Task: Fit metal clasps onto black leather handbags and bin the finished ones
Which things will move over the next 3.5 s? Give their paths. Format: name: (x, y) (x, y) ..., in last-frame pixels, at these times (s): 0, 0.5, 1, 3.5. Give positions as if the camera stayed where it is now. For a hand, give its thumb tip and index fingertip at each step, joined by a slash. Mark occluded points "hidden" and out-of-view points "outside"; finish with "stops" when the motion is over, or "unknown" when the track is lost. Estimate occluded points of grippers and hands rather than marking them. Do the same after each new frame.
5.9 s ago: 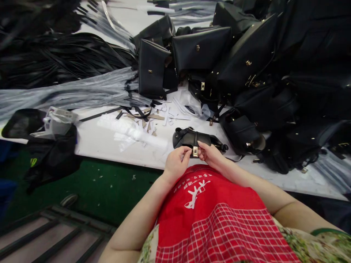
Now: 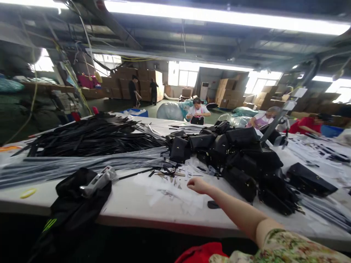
black leather handbag: (201, 142) (201, 142) (203, 141) (218, 130)
right hand: (189, 187)/(187, 188) (203, 143)/(202, 145) (206, 130)/(204, 130) (198, 153)/(198, 156)

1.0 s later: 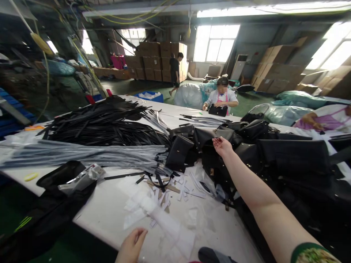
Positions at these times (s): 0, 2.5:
black leather handbag: (213, 152) (244, 137)
left hand: (153, 221)/(152, 226) (177, 153)/(174, 153)
right hand: (221, 137)/(217, 137) (202, 169)/(202, 171)

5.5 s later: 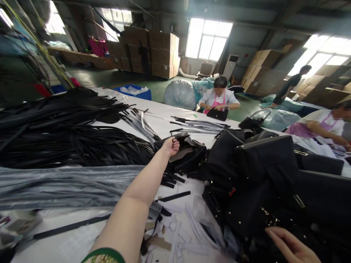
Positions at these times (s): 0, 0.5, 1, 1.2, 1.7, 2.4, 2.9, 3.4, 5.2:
black leather handbag: (175, 150) (194, 220) outside outside outside outside outside outside outside
left hand: (177, 138)/(179, 141) (220, 223)/(220, 258) outside outside outside outside outside outside outside

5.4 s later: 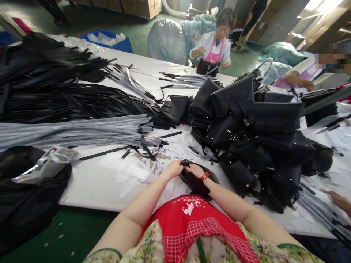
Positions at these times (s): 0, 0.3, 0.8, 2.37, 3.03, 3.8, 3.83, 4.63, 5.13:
black leather handbag: (175, 110) (175, 110) (175, 110) (175, 110) (178, 102) (187, 186) stops
left hand: (181, 167)/(184, 163) (180, 167)/(185, 163) (180, 168)/(184, 164) (163, 137)/(165, 140) (175, 112)/(172, 112) (168, 179)/(166, 178) (168, 179)/(166, 179) (169, 180)/(168, 176) (166, 182)/(168, 177)

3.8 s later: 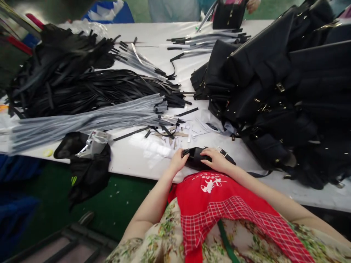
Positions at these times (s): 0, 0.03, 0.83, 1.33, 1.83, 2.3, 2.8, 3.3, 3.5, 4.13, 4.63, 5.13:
right hand: (202, 160)/(200, 155) (203, 159)/(203, 152) (211, 146)/(207, 148) (189, 155)/(190, 154) (191, 152)/(191, 156) (189, 157)/(191, 159) unknown

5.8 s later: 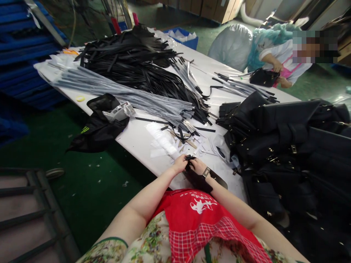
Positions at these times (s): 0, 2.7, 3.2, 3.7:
left hand: (187, 161)/(189, 157) (126, 195)/(131, 195) unknown
right hand: (190, 166)/(188, 162) (186, 175)/(184, 175) unknown

